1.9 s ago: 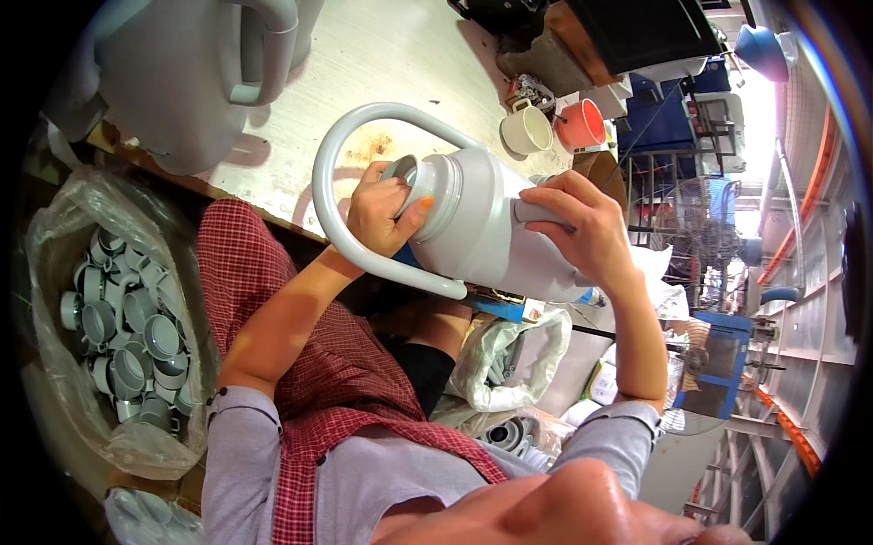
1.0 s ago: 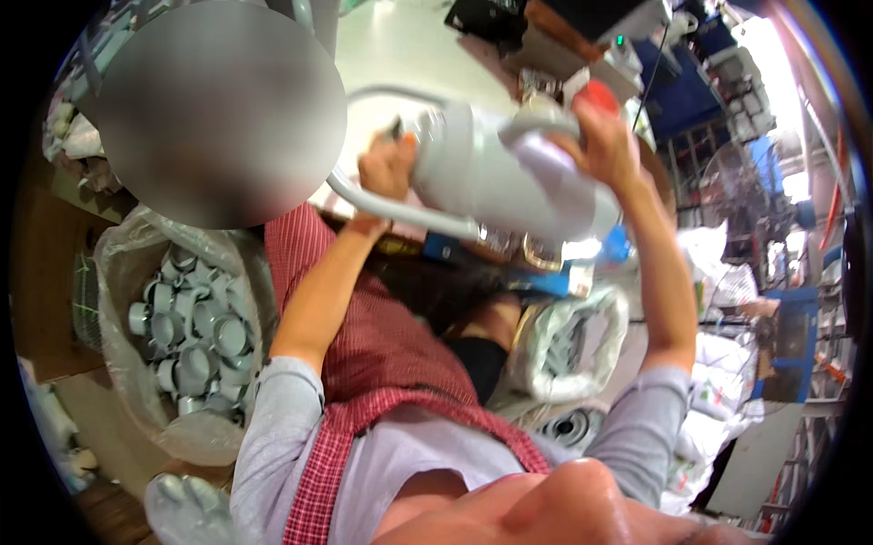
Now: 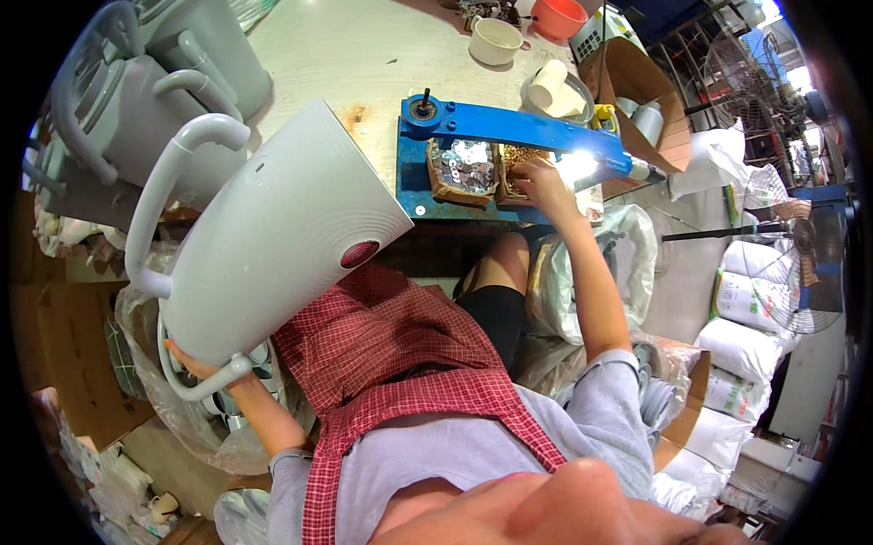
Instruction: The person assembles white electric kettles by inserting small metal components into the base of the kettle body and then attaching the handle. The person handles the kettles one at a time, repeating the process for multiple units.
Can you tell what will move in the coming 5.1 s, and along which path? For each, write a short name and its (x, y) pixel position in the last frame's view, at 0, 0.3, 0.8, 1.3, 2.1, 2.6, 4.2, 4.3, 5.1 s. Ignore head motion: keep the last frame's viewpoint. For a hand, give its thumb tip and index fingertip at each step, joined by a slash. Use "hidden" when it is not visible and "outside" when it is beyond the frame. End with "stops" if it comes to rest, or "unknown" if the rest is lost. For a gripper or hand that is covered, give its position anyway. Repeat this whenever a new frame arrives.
light grey kettle body with loop handle: (280, 234) (296, 223) (308, 228) (310, 227) (305, 232) (291, 233) (298, 235) (299, 235) (319, 202)
grey curved side handle: (161, 174) (180, 159) (195, 160) (207, 156) (194, 176) (203, 181) (198, 177) (200, 176) (223, 132)
small brass screw: hidden hidden hidden hidden (441, 90) (416, 104) (432, 92) (432, 90) hidden
left hand: (167, 344)/(175, 307) (171, 326)/(183, 292) (179, 324)/(195, 289) (178, 321)/(194, 289) (179, 334)/(189, 304) (183, 337)/(198, 306) (176, 332)/(189, 303) (176, 331)/(190, 302) (172, 302)/(189, 269)
right hand: (520, 178)/(517, 168) (513, 174)/(514, 168) (510, 170)/(512, 166) (515, 175)/(506, 165) (468, 84)/(461, 74) (433, 94)/(429, 91) (447, 90)/(452, 80) (443, 90)/(449, 80) (433, 106)/(437, 85)

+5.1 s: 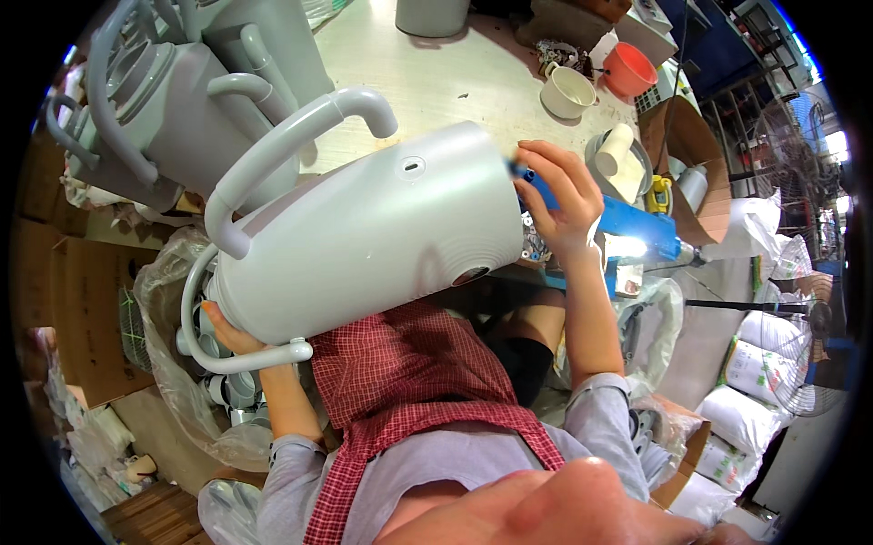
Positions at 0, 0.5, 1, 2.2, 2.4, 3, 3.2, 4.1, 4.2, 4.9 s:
light grey kettle body with loop handle: (371, 234) (377, 228) (427, 204) (421, 208) (412, 210) (383, 208) (376, 173) (361, 328) (354, 344) (315, 360)
grey curved side handle: (280, 140) (293, 128) (399, 128) (427, 127) (419, 133) (370, 118) (363, 78) (312, 241) (290, 264) (261, 314)
round grey base cap: hidden hidden hidden hidden hidden hidden hidden hidden (528, 301) (478, 280)
left hand: (203, 308)/(225, 277) (204, 296)/(228, 265) (250, 247)/(280, 222) (253, 230)/(281, 235) (251, 238)/(276, 233) (275, 229)/(291, 243) (309, 226)/(325, 239) (226, 346)/(250, 330) (223, 369)/(241, 349) (188, 449)/(199, 414)
right hand: (515, 175)/(525, 156) (531, 170)/(541, 142) (566, 224)/(578, 194) (514, 154)/(508, 115) (513, 162)/(509, 120) (469, 155)/(475, 122) (533, 203)/(558, 173) (629, 381)/(640, 339) (537, 383)/(584, 310) (476, 311)/(464, 274)

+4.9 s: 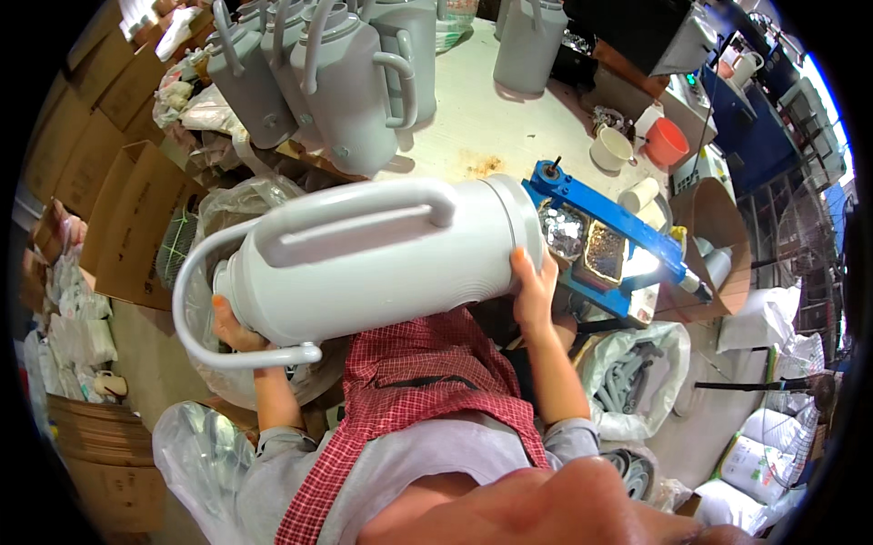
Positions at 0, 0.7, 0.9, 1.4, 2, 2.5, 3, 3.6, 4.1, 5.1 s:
light grey kettle body with loop handle: (375, 262) (347, 140) (458, 45) (465, 23) (465, 28) (456, 26) (456, 61) stops
grey curved side handle: (355, 204) (442, 150) (537, 76) (486, 31) (490, 36) (481, 33) stops
light grey kettle body with loop handle: (529, 48) (529, 48) (529, 48) (529, 48) (529, 48) (529, 48) (528, 48) (422, 264) (409, 283) (376, 270)
round grey base cap: (518, 232) (383, 240) (413, 170) (456, 84) (454, 82) (447, 80) hidden hidden hidden hidden
left hand: (214, 304)/(240, 285) (241, 43)/(230, 59) outside (287, 118)/(267, 98) (333, 157)/(292, 132) (325, 158)/(292, 135) (321, 188)/(316, 166) (368, 141)/(422, 115) (336, 159)/(365, 153) (263, 286)/(275, 275)
right hand: (514, 247)/(508, 232) (432, 168)/(447, 122) (553, 9)/(551, 27) (488, 6)/(500, 14) (490, 12)/(492, 23) (483, 13)/(488, 13) outside (498, 125)/(496, 104) (582, 247)/(585, 241) (607, 259)/(611, 256)

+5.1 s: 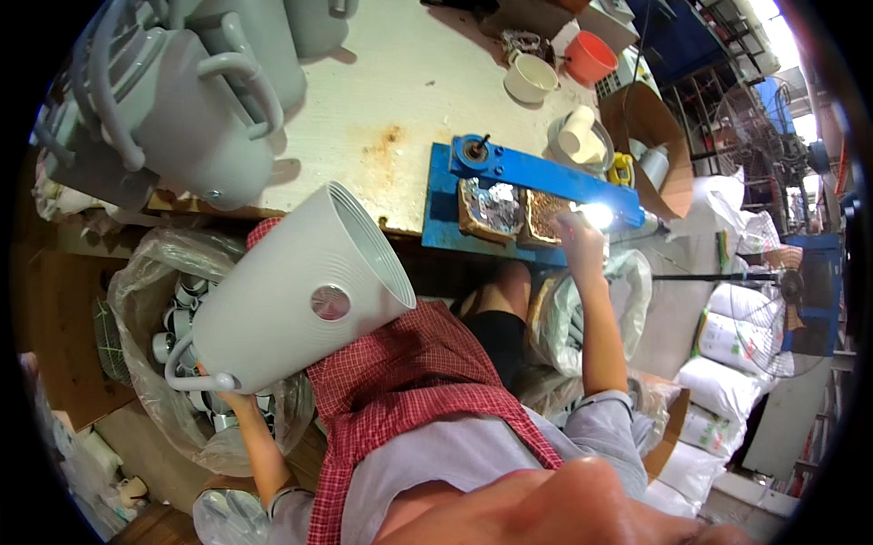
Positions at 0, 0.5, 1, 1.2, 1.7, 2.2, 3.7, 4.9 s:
light grey kettle body with loop handle: (303, 293) (323, 294) (315, 296) (323, 310) (353, 340) (328, 278) (505, 161) (504, 174)
left hand: (203, 368)/(208, 347) (208, 359)/(216, 339) (204, 354)/(212, 332) (202, 360)/(209, 333) (226, 365)/(241, 360) (198, 353)/(214, 330) (372, 145)/(382, 179) (374, 138)/(388, 163)
right hand: (556, 220)/(561, 216) (483, 132)/(491, 134) (479, 134)/(482, 133) (482, 135)/(477, 131) (485, 209)/(486, 204) (507, 209)/(502, 202) (605, 222)/(611, 210) (582, 309)/(591, 304)

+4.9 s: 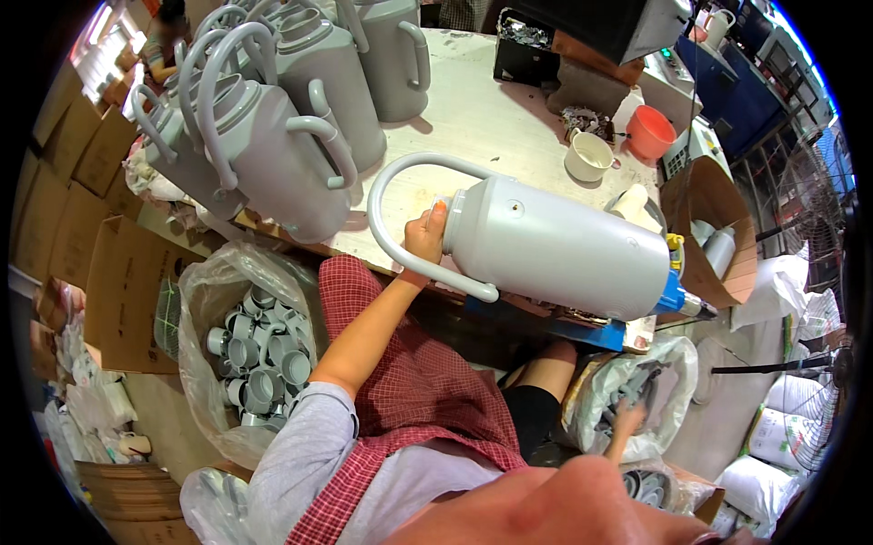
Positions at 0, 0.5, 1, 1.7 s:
light grey kettle body with loop handle: (557, 249) (542, 234) (558, 245) (532, 231)
grey curved side handle: hidden (638, 420) (683, 370) (556, 203)
left hand: (442, 201)/(454, 226) (411, 183)/(429, 193) (435, 196)/(447, 217) (473, 209)/(473, 229)
right hand: (629, 400)/(641, 396) (629, 428)/(638, 420) (671, 370)/(690, 349) (551, 216)/(549, 188)

